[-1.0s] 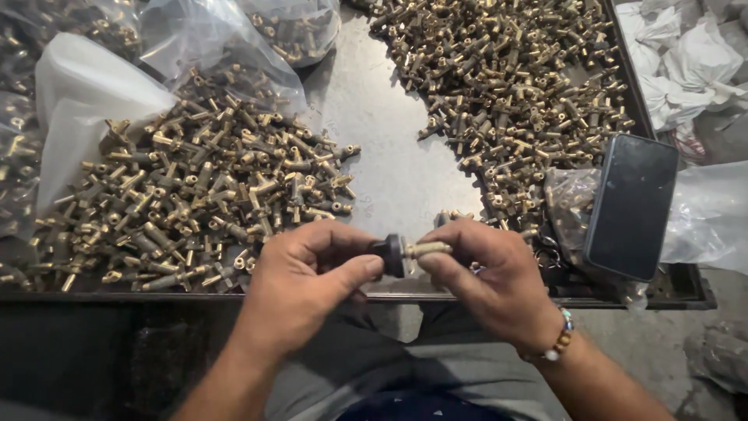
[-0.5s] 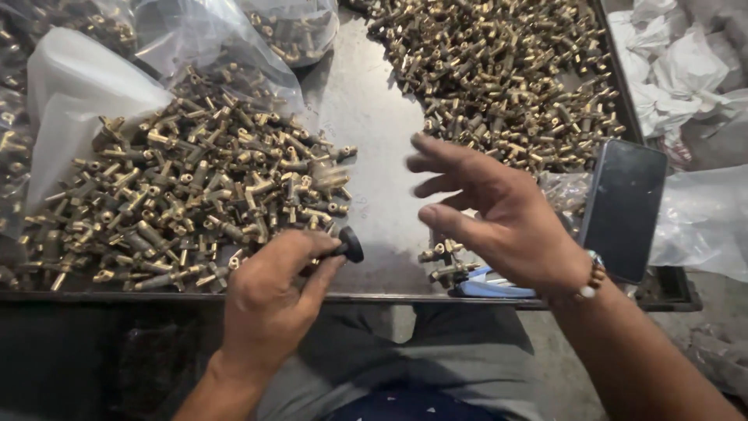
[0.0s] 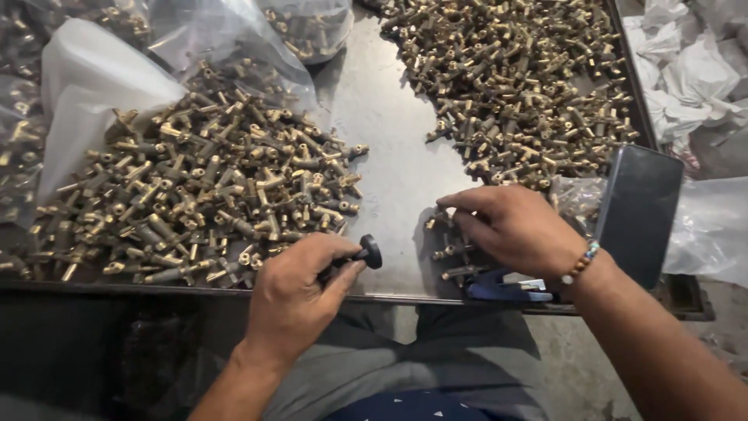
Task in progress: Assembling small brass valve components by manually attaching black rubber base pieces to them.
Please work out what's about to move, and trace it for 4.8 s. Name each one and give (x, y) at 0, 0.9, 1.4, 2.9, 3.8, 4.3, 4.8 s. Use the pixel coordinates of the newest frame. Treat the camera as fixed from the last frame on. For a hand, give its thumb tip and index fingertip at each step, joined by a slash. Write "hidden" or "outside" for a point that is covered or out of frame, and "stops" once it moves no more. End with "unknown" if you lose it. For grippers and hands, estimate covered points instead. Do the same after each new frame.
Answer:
black round rubber piece: (367, 251) (400, 277) (374, 252) (408, 253) (327, 207) (389, 238) (425, 245)
brass valve component: (442, 218) (430, 275) (422, 239) hidden hidden hidden hidden
brass valve component: hidden hidden hidden (437, 253) (397, 123) hidden hidden
left hand: (358, 265)/(352, 250) (386, 280)/(391, 270) (367, 278)/(365, 258) (390, 263)/(390, 247) (315, 225)/(304, 209) (377, 252)/(371, 232) (411, 255)/(412, 237)
right hand: (455, 221)/(443, 206) (445, 285)/(440, 276) (436, 246)/(427, 241) (449, 261)/(444, 246) (452, 186)/(444, 117) (449, 248)/(456, 234) (466, 250)/(457, 237)

